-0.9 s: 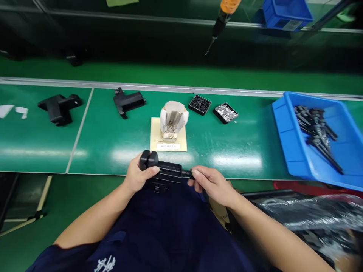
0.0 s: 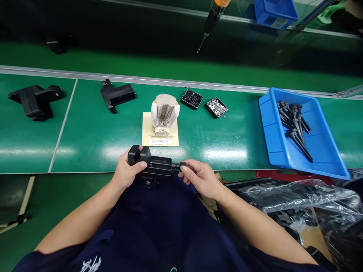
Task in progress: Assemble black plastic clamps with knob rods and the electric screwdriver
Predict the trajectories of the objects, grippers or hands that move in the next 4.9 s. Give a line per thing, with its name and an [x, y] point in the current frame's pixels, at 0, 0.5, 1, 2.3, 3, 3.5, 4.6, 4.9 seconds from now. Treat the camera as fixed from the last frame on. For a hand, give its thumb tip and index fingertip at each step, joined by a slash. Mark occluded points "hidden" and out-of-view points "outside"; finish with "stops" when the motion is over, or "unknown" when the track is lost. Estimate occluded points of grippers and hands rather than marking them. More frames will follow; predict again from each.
black plastic clamp with knob rod: [153, 165] [156, 164] [153, 165] [151, 166] [155, 171] [155, 169] [160, 169] [160, 170]
left hand: [145, 162]/[142, 151] [154, 172]/[146, 147] [146, 163]/[144, 148] [146, 164]/[142, 150] [151, 171]/[146, 158] [151, 168]/[146, 156] [158, 171]/[151, 156] [158, 171]/[150, 158]
right hand: [180, 170]/[176, 163] [180, 171]/[179, 157] [179, 170]/[178, 161] [182, 164]/[178, 160] [179, 140]/[162, 154] [181, 138]/[164, 153] [175, 153]/[167, 155] [173, 154]/[166, 156]

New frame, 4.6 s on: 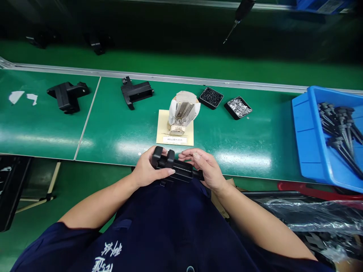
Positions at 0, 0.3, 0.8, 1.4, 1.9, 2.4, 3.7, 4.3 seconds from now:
black plastic clamp with knob rod: [175, 168] [175, 169] [174, 168] [169, 166] [169, 166] [169, 164] [163, 184] [162, 178]
left hand: [173, 170]/[166, 154] [173, 169]/[165, 156] [172, 174]/[165, 152] [167, 166]/[161, 153] [166, 165]/[159, 155] [162, 163]/[160, 149] [148, 189]/[157, 171] [150, 183]/[156, 168]
right hand: [193, 153]/[183, 155] [190, 154]/[182, 156] [190, 164]/[187, 157] [196, 165]/[195, 165] [197, 172]/[196, 170] [194, 171]/[194, 172] [188, 176]/[186, 176] [190, 170]/[186, 173]

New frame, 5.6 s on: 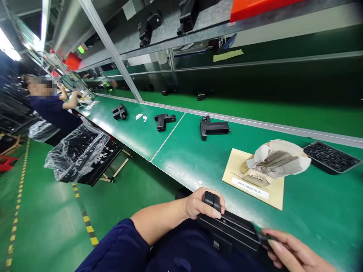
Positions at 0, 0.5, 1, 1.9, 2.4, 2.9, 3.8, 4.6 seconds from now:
black plastic clamp with knob rod: [230, 230] [233, 232] [228, 223] stops
left hand: [222, 219]/[224, 208] [214, 193]/[225, 209] [224, 191]/[220, 204] [226, 194]/[217, 202] [226, 196]/[217, 204] stops

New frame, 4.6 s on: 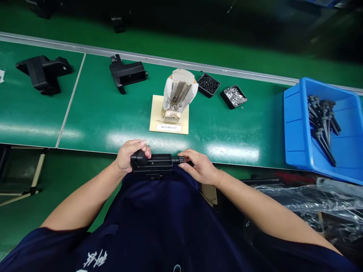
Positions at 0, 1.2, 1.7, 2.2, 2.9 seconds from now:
black plastic clamp with knob rod: [153, 163] [153, 163] [153, 162] [160, 154] [158, 157]
left hand: [148, 142]/[144, 151] [147, 142]/[144, 152] [146, 141]/[143, 151] [147, 125]/[151, 137] [145, 135]/[150, 149]
right hand: [180, 165]/[178, 158] [179, 162]/[179, 160] [179, 162]/[178, 155] [168, 165]/[167, 153] [167, 167]/[166, 155]

